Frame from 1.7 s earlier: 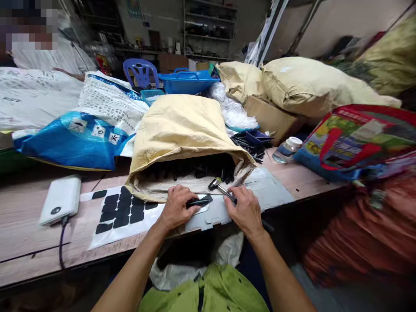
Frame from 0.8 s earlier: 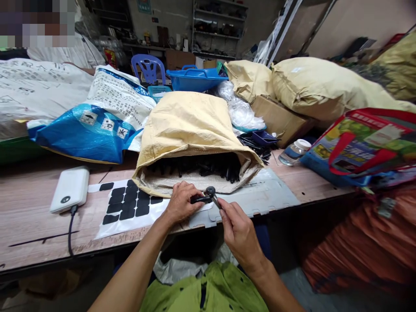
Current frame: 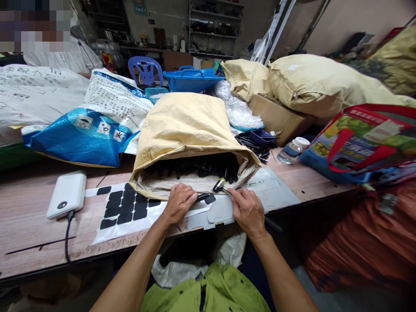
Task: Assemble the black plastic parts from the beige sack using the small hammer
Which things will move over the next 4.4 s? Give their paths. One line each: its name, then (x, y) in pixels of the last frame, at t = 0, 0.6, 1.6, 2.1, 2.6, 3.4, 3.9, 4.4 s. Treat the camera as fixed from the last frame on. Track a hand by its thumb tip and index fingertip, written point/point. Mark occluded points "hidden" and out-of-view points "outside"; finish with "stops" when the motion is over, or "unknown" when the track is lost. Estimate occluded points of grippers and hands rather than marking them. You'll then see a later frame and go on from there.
small hammer with black handle: (231, 196) (234, 196) (232, 195) (233, 196) (232, 194) (216, 206) (231, 191) (244, 203)
black plastic part: hidden hidden (173, 171) (196, 199) (202, 201) (199, 200) (198, 197) (200, 199)
left hand: (199, 194)/(194, 205) (202, 200)/(200, 204) (180, 169)/(177, 172) (196, 203)/(194, 200) (202, 204)/(201, 199) (200, 202)/(200, 198) (200, 198)/(201, 196) (201, 203)/(203, 199)
right hand: (234, 197)/(228, 189) (233, 198)/(229, 188) (234, 199)/(230, 188) (232, 198)/(230, 188) (233, 198)/(229, 187) (219, 211)/(210, 198) (234, 195)/(226, 187) (206, 202)/(201, 194)

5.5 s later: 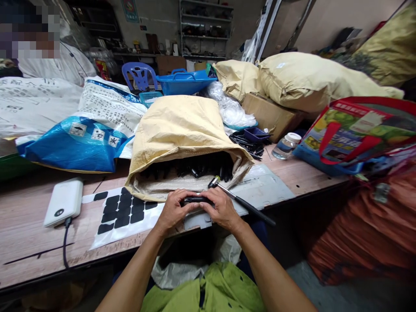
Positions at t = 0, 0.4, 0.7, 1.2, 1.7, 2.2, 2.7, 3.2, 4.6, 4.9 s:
black plastic part: hidden hidden hidden hidden hidden hidden hidden hidden (190, 175) (197, 181)
left hand: (199, 203)/(199, 196) (199, 203)/(197, 198) (197, 203)/(197, 198) (195, 201)/(197, 199) (195, 201)/(198, 198) (194, 202)/(198, 202) (196, 203)/(199, 203) (197, 204)/(199, 200) (190, 177)/(197, 169) (196, 178)/(195, 180)
right hand: (201, 202)/(197, 196) (199, 205)/(197, 199) (199, 205)/(197, 196) (200, 203)/(200, 202) (199, 210)/(198, 198) (200, 209)/(204, 209) (199, 212)/(205, 210) (201, 214)/(203, 207) (213, 201)/(208, 199) (213, 201)/(207, 199)

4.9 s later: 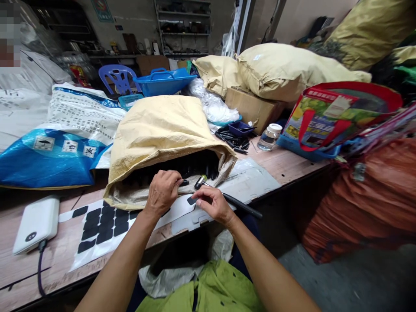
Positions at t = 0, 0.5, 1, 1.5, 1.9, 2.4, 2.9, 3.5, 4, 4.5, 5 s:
small hammer with black handle: (228, 198) (228, 198) (219, 193) (216, 192) (204, 202) (201, 203) (216, 192) (229, 199) stops
black plastic part: (182, 183) (181, 183) (184, 199) (185, 197) (182, 198) (181, 198) (187, 197) (188, 201) stops
left hand: (181, 180)/(181, 181) (181, 184)/(180, 180) (187, 201)/(186, 195) (187, 202)/(187, 195) (187, 201)/(187, 194) (186, 202)/(186, 196) (183, 197)/(189, 196) (185, 201)/(191, 197) (185, 201)/(190, 196) (181, 202)/(188, 198) (181, 203)/(189, 201)
right hand: (198, 202)/(192, 200) (198, 201)/(193, 199) (214, 193)/(214, 185) (215, 194)/(212, 191) (206, 205)/(198, 200) (203, 206)/(195, 202) (209, 194)/(204, 187) (190, 202)/(187, 199) (188, 208)/(188, 198) (185, 205)/(186, 203) (183, 206)/(186, 208)

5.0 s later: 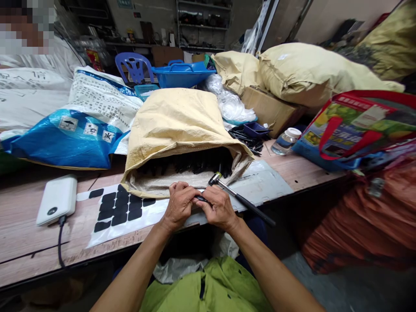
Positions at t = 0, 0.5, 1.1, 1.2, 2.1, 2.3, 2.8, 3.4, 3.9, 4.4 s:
small hammer with black handle: (239, 198) (239, 198) (239, 198) (239, 198) (239, 198) (239, 198) (239, 198) (239, 198) (227, 192) (213, 200)
left hand: (195, 197)/(202, 196) (197, 196)/(202, 194) (197, 199)/(200, 199) (196, 198)/(200, 198) (215, 231)/(216, 236) (210, 183)/(209, 174) (205, 164)/(205, 156) (196, 197)/(199, 190) stops
right hand: (197, 200)/(200, 202) (202, 199)/(203, 199) (202, 197)/(203, 203) (202, 198)/(204, 203) (211, 195)/(210, 199) (215, 191)/(210, 187) (217, 190)/(212, 188) (219, 190)/(215, 185) (230, 195)/(226, 195) (220, 205)/(211, 195)

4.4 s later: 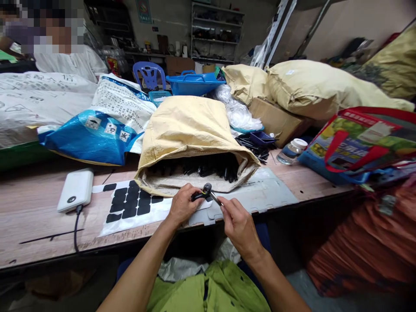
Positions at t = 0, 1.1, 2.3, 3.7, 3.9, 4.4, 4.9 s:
small hammer with black handle: (218, 202) (244, 202) stops
black plastic part: (199, 196) (190, 188) (188, 192) (201, 194) (201, 194) (204, 197) (204, 198)
left hand: (201, 198)/(203, 193) (194, 191)/(190, 184) (193, 194)/(191, 190) (198, 197)/(202, 197) (196, 198)/(201, 197) (203, 200)/(204, 198) (203, 202)/(205, 200)
right hand: (225, 207)/(217, 197) (204, 199)/(201, 189) (194, 196)/(194, 200) (202, 196)/(204, 201) (201, 196)/(202, 200) (204, 202)/(206, 199) (209, 195)/(211, 203)

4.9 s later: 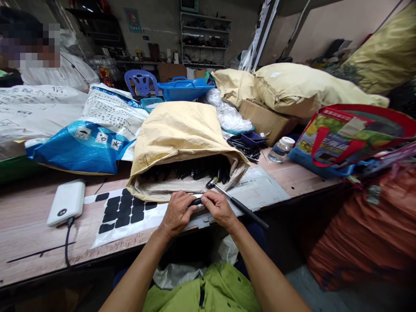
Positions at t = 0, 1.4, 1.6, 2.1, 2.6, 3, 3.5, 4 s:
black plastic part: (197, 201) (196, 202) (198, 226) hidden hidden hidden hidden hidden
black plastic part: hidden hidden hidden hidden (172, 174) (192, 198) (189, 204) (196, 201)
left hand: (196, 205)/(198, 202) (194, 204)/(197, 202) (198, 230)/(202, 222) (206, 224)/(208, 231) (177, 173)/(174, 173) (195, 203)/(192, 196) (191, 203)/(191, 201) (197, 204)/(197, 199)
right hand: (201, 198)/(203, 206) (201, 212)/(199, 204) (219, 199)/(216, 186) (213, 201)/(209, 194) (212, 199)/(208, 197) (211, 197)/(208, 195) (227, 198)/(228, 195) (229, 205)/(227, 194)

